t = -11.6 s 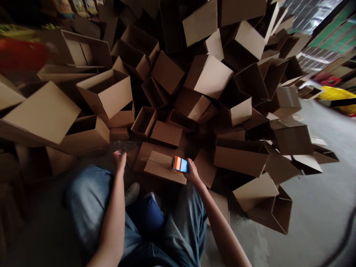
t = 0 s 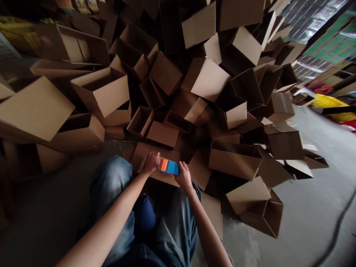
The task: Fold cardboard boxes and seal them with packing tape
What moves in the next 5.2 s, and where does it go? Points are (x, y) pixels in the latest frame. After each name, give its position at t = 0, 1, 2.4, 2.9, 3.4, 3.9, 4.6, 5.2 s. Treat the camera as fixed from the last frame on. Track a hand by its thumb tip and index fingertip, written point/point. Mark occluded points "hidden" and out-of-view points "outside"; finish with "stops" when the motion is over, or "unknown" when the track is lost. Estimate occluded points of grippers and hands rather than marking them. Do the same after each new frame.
left hand: (158, 157)/(160, 155) (162, 159)/(164, 157) (166, 161)/(167, 157) (167, 160)/(168, 158) (167, 160)/(168, 160) (166, 162)/(170, 157) (167, 161)/(169, 160) (161, 152)/(165, 149)

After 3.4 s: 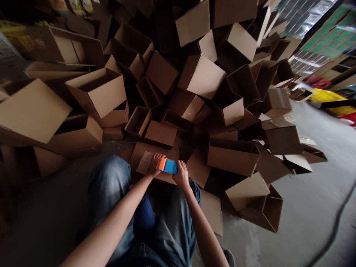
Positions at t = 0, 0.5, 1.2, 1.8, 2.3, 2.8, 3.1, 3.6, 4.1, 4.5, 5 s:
blue and orange tape dispenser: (168, 165) (166, 165) (166, 165) (169, 163) (169, 162) (152, 161) (153, 160) (155, 161) (150, 159) (158, 165) (174, 172)
small cardboard box with closed flaps: (155, 164) (155, 164) (155, 164) (155, 164) (156, 163) (151, 166) (150, 165) stops
left hand: (165, 159)/(167, 158) (165, 160)/(168, 156) (166, 160)/(167, 159) (159, 152)/(163, 148) (149, 176)/(160, 158) (137, 173)/(147, 150) (142, 155)/(144, 145) unknown
right hand: (177, 173)/(174, 166) (176, 172)/(173, 165) (175, 172)/(173, 165) (176, 170)/(176, 162) (175, 169)/(175, 162) (158, 168)/(161, 159) (160, 168)/(162, 158) (161, 168)/(162, 159) (157, 169)/(158, 161) (161, 174)/(164, 165) (181, 181)/(181, 170)

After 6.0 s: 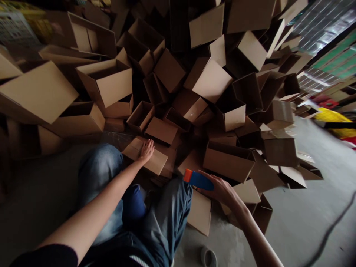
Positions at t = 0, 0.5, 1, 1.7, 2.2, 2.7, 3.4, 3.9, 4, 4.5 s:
blue and orange tape dispenser: (198, 180) (197, 180) (196, 181) (195, 180) (195, 181) (195, 180) (194, 180) (194, 180) (193, 180) (190, 181)
left hand: (153, 147)/(154, 141) (157, 148)/(154, 141) (157, 150)/(152, 143) (160, 152)/(157, 143) (162, 154)/(159, 146) (162, 155)/(162, 148) (167, 158)/(170, 154) (169, 159)/(169, 158) (169, 159)/(169, 157) (168, 158)/(167, 156)
right hand: (203, 187)/(199, 171) (198, 186)/(198, 171) (201, 187)/(197, 174) (199, 187)/(196, 173) (200, 187)/(196, 174) (199, 187)/(196, 174) (198, 187)/(195, 174) (197, 186)/(196, 174) (197, 186)/(195, 175) (194, 188)/(192, 174)

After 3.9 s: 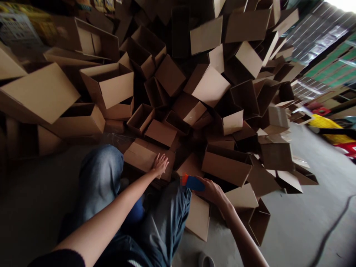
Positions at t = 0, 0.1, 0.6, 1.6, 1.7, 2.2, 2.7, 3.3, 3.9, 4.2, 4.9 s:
blue and orange tape dispenser: (193, 182) (192, 183) (189, 184) (182, 177) (181, 175) (179, 175) (177, 176) (175, 180) stops
right hand: (196, 189)/(195, 177) (196, 189)/(195, 178) (193, 191)/(192, 177) (182, 183)/(184, 173) (180, 180)/(182, 172) (167, 172)/(171, 169) (165, 174)/(168, 169) (168, 173)/(166, 170) (168, 173)/(166, 172) (169, 172)/(166, 172) (165, 171)/(167, 171)

